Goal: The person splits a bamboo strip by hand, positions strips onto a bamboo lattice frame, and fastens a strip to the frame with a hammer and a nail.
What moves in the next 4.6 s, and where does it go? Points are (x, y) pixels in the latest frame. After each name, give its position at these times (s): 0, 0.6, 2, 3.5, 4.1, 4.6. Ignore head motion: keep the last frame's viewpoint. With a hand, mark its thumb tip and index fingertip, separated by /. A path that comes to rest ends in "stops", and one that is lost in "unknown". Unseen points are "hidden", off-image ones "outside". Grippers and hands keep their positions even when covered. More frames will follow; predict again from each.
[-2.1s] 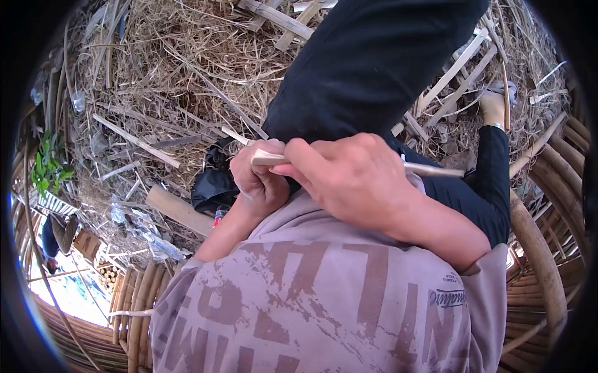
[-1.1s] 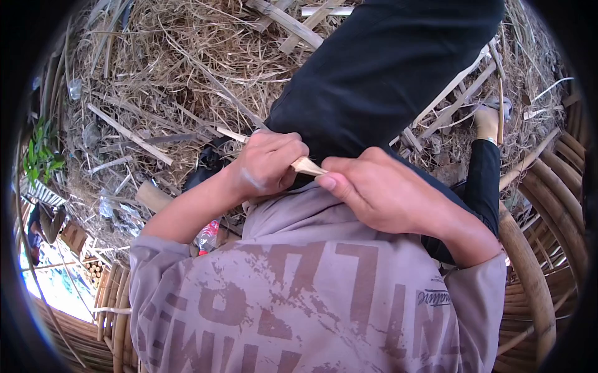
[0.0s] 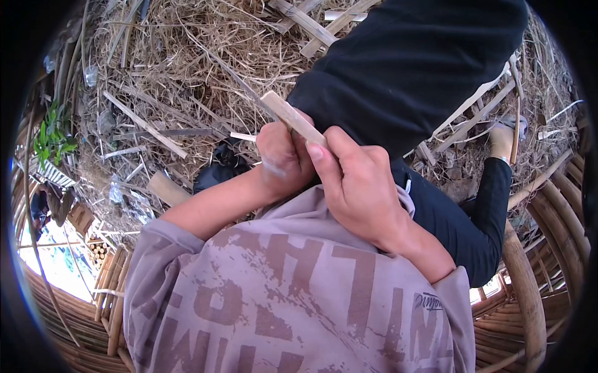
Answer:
short thin bamboo strip: (271, 126) (282, 140) (269, 106) (280, 94) (273, 122) (313, 134)
pointed bamboo strip piece: (316, 138) (373, 163) (329, 129) (368, 185) (346, 162) (378, 146)
left hand: (319, 130)/(312, 134) (305, 136)/(303, 145) (290, 103)/(292, 107) (302, 111)/(296, 108) (318, 116)/(309, 111) (325, 124)/(307, 132)
right hand: (311, 145)/(330, 162) (405, 196)/(419, 199) (361, 182)/(372, 197) (289, 119)/(255, 99) (328, 105)/(332, 90) (382, 107)/(377, 83)

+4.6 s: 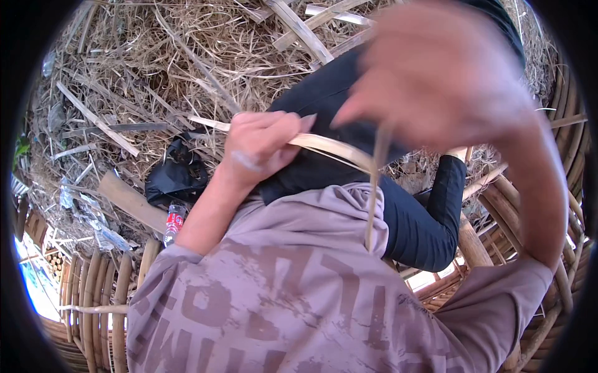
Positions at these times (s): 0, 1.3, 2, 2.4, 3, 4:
short thin bamboo strip: (294, 139) (325, 133) (343, 135) (321, 157) (115, 91) (564, 129)
pointed bamboo strip piece: (378, 163) (423, 214) (488, 214) (488, 243) hidden hidden
left hand: (306, 128)/(289, 136) (328, 124)/(308, 130) (326, 135)/(314, 137) (307, 143)/(291, 148) (115, 82)/(136, 83) (563, 126)/(566, 110)
right hand: (384, 125)/(386, 102) (477, 154)/(503, 162) (522, 204)/(554, 221) (512, 233)/(541, 242) (567, 186)/(568, 179) (556, 155)/(562, 154)

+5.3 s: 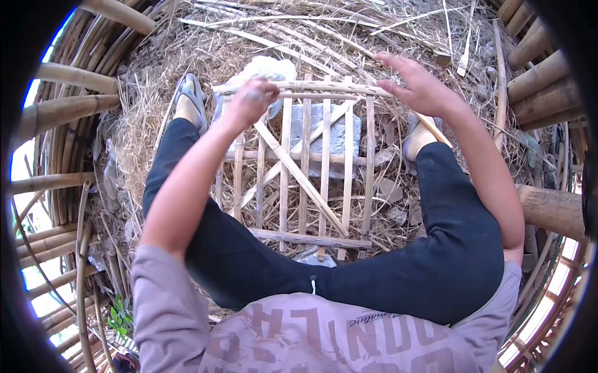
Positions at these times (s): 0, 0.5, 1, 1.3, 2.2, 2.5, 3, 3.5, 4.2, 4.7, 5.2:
short thin bamboo strip: (294, 95) (305, 111) (302, 115) (303, 115) (300, 118) stops
left hand: (277, 97)/(277, 92) (283, 114)/(285, 110) (289, 120)/(296, 108) (295, 117)/(302, 112) (284, 121)/(295, 116) (287, 120)/(298, 116) (288, 120)/(298, 117) (288, 120)/(298, 117) (296, 129)/(297, 118) (304, 142)/(297, 115) (304, 141)/(297, 114)
right hand: (380, 83)/(377, 56) (371, 108)/(369, 88) (377, 113)/(374, 99) (374, 116)/(372, 102) (370, 127)/(368, 109) (369, 128)/(367, 111) (370, 129)/(369, 113) (371, 130)/(370, 115) (375, 132)/(373, 116) (373, 132)/(371, 117) (370, 133)/(368, 118)

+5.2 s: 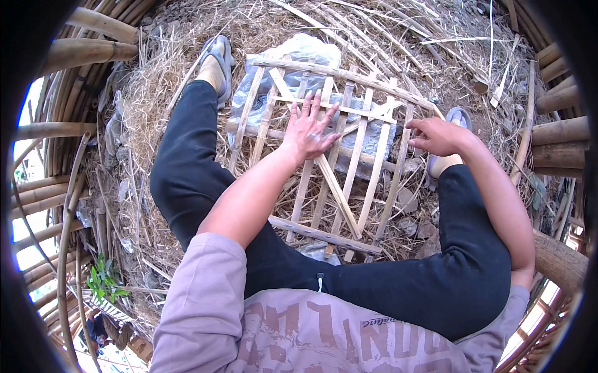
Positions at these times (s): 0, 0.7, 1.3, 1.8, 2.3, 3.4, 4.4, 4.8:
short thin bamboo strip: (336, 108) (337, 95) (337, 96) (339, 97) (338, 95) (355, 99) (252, 155) (266, 161)
left hand: (339, 133)/(337, 103) (338, 114)/(337, 86) (335, 116)/(333, 88) (335, 114)/(335, 87) (337, 111)/(336, 85) (332, 98)/(336, 96) (257, 152)/(257, 151) (267, 159)/(265, 157)
right hand: (410, 143)/(409, 126) (412, 145)/(410, 129) (412, 146)/(411, 130) (412, 145)/(411, 130) (415, 146)/(412, 129) (416, 147)/(413, 131) (425, 146)/(422, 131) (421, 142)/(418, 128)

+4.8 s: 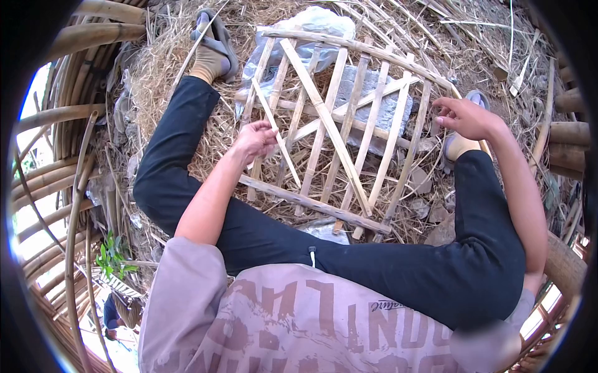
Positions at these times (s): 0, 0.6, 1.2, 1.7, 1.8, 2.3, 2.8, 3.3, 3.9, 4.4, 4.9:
short thin bamboo strip: (277, 132) (278, 137) (278, 134) (282, 133) (283, 135) (283, 134) (283, 134) (283, 134) (304, 116) (341, 108) (342, 107)
bamboo lattice frame: (329, 128) (329, 128) (329, 128) (329, 128) (329, 128) (329, 128) (329, 128) (329, 123) (347, 98) (386, 95) (386, 100)
left hand: (277, 130)/(275, 128) (278, 137)/(272, 140) (277, 130)/(274, 136) (280, 128)/(279, 134) (283, 129)/(281, 135) (283, 129)/(278, 137) (243, 94)/(231, 99) (249, 96)/(254, 109) (260, 82)/(265, 98) (302, 76)/(301, 92) (317, 83)/(280, 66)
right hand: (438, 119)/(435, 105) (444, 123)/(442, 109) (444, 123)/(441, 108) (444, 123)/(440, 108) (444, 123)/(441, 109) (443, 124)/(441, 111) (440, 128)/(444, 115) (411, 129)/(417, 129) (435, 96)/(437, 101) (460, 98)/(462, 103) (465, 96)/(476, 95)

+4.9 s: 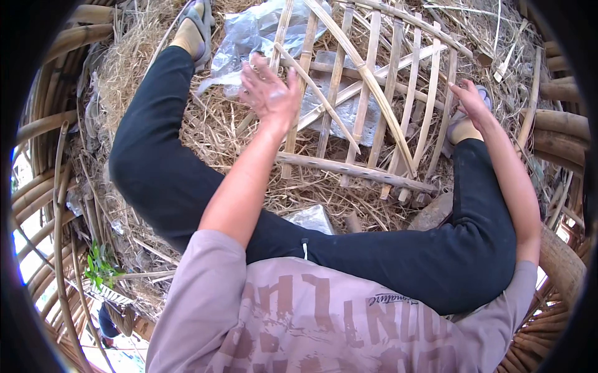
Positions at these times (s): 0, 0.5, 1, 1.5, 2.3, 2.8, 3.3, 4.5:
left hand: (291, 71)/(251, 55) (341, 109)/(310, 74) (342, 111)/(310, 76) (346, 112)/(312, 80) (344, 111)/(312, 79) (344, 112)/(312, 80) (343, 111)/(310, 80) (340, 109)/(308, 77)
right hand: (449, 82)/(460, 81) (447, 76)/(463, 68) (444, 76)/(455, 66) (440, 85)/(447, 75) (435, 86)/(443, 76) (440, 91)/(445, 80) stops

